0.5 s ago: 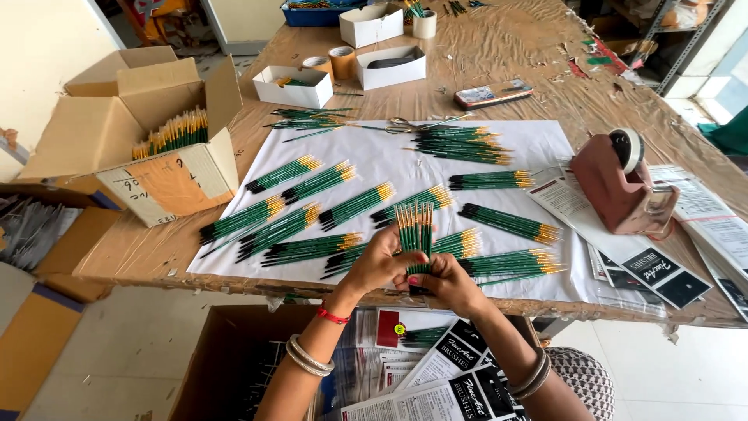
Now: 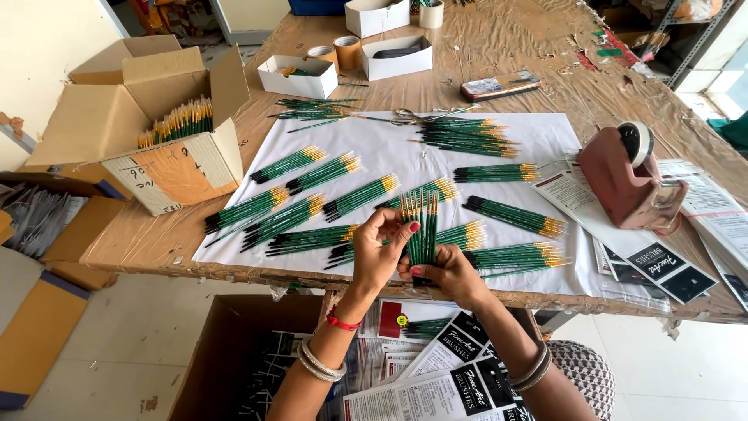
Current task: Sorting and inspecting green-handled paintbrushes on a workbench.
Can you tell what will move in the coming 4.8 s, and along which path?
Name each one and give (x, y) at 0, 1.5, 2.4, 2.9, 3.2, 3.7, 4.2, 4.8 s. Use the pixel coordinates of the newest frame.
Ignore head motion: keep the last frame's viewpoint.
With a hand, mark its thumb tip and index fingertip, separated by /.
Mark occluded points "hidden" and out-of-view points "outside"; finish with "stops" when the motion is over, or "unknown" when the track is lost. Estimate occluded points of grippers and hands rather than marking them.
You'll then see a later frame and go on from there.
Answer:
bunch of green-handled paintbrushes: (420, 236) (422, 236) (424, 237) (424, 237) (426, 236) (425, 237) (412, 232) (392, 232)
left hand: (417, 227)/(410, 222) (418, 224)/(414, 225) (420, 225)/(412, 230) (421, 227)/(413, 231) (395, 212)/(404, 237) (419, 225)/(416, 231) (387, 209)/(396, 222) (391, 211)/(396, 225)

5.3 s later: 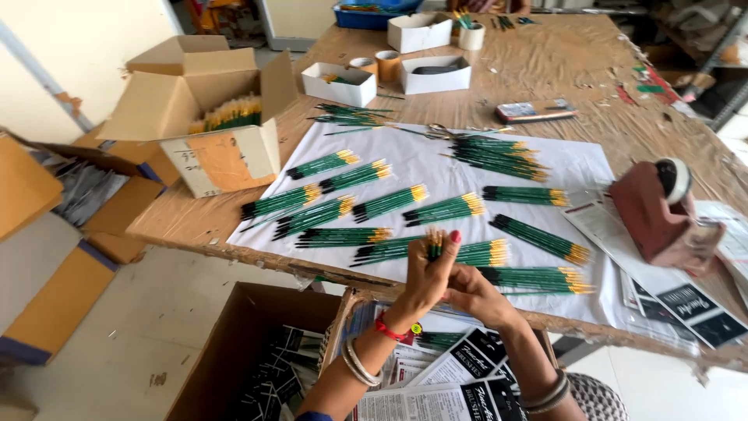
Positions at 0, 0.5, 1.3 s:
bunch of green-handled paintbrushes: (435, 253) (463, 249) hidden
left hand: (453, 234)/(447, 261) (471, 246)/(460, 225) (230, 117)/(234, 117)
right hand: (434, 295)/(426, 282) (453, 278)/(444, 279) unknown

